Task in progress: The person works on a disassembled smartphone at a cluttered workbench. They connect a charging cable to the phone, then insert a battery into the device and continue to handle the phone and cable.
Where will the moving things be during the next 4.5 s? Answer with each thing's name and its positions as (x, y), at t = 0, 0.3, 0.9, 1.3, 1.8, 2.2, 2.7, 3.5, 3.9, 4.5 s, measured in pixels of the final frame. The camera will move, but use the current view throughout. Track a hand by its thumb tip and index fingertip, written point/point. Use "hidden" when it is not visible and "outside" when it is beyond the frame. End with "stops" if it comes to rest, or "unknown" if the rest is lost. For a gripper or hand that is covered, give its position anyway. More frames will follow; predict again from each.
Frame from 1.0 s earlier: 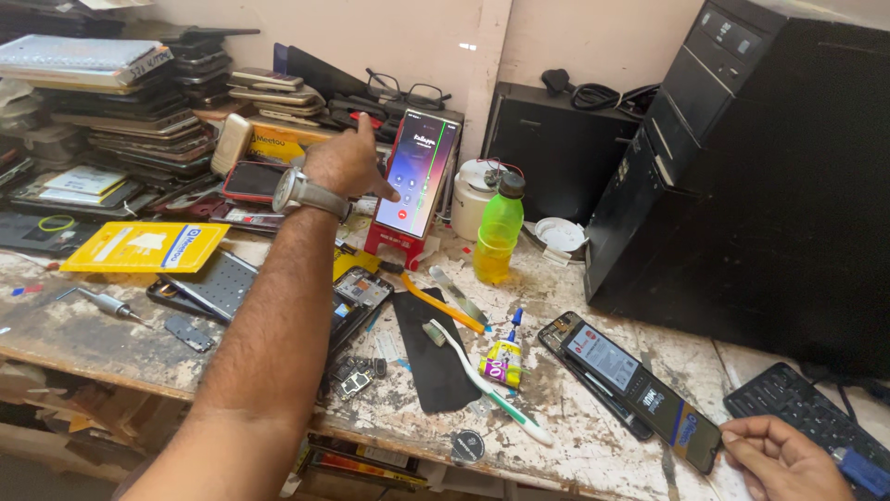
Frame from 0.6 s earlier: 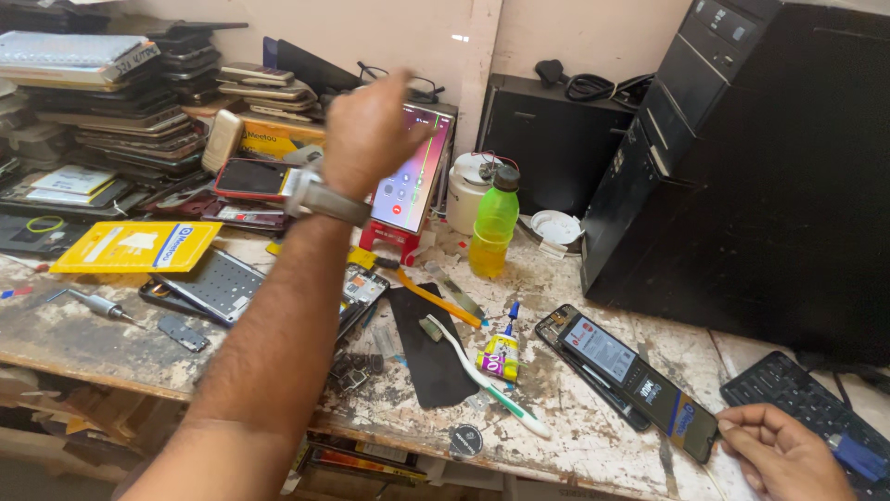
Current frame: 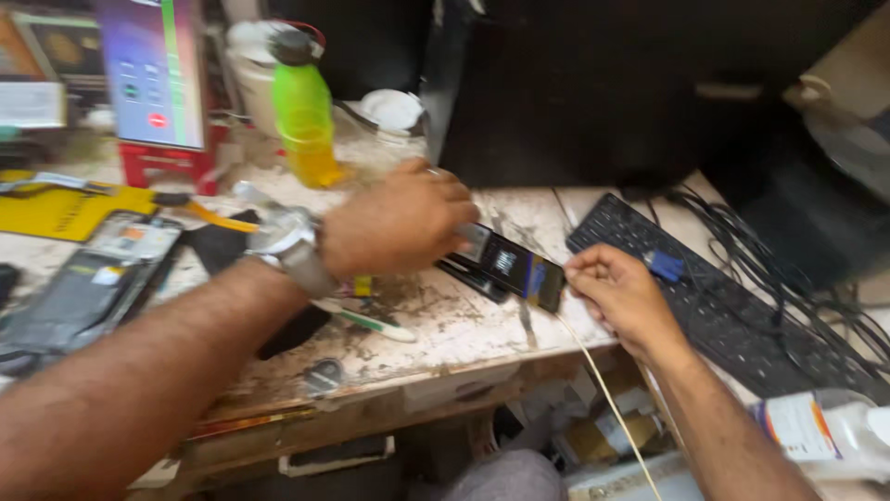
left hand: (459, 254)/(462, 221) (431, 273)/(468, 191) (429, 278)/(460, 188) (426, 280)/(450, 186) (425, 281)/(449, 186) (421, 284)/(433, 215) (429, 288)/(440, 213) (421, 273)/(449, 188) stops
right hand: (571, 275)/(570, 270) (573, 280)/(571, 273) (579, 280)/(576, 272) (579, 279)/(575, 272) (577, 278)/(573, 272) (590, 280)/(589, 275) (585, 276)/(586, 272) (586, 284)/(582, 276) stops

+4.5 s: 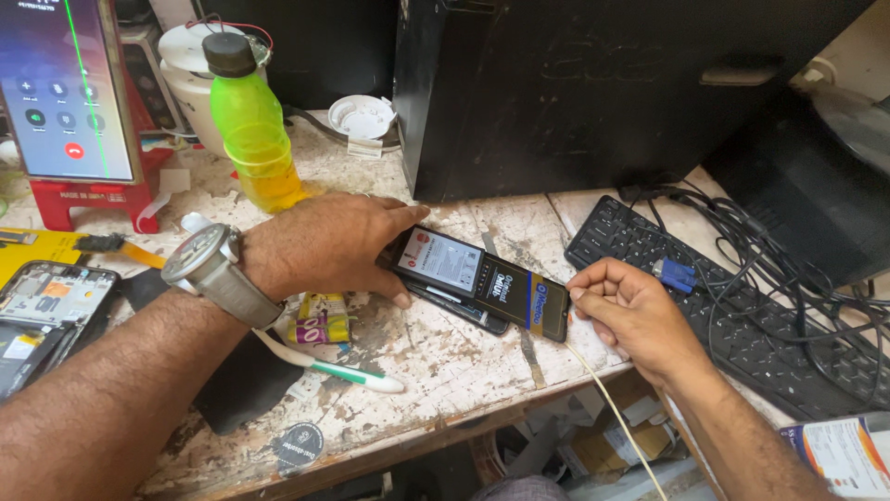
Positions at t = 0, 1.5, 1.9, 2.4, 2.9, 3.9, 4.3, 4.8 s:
black smartphone with labelled display panel: (481, 278) (502, 284) (502, 285) (499, 287) (486, 277) stops

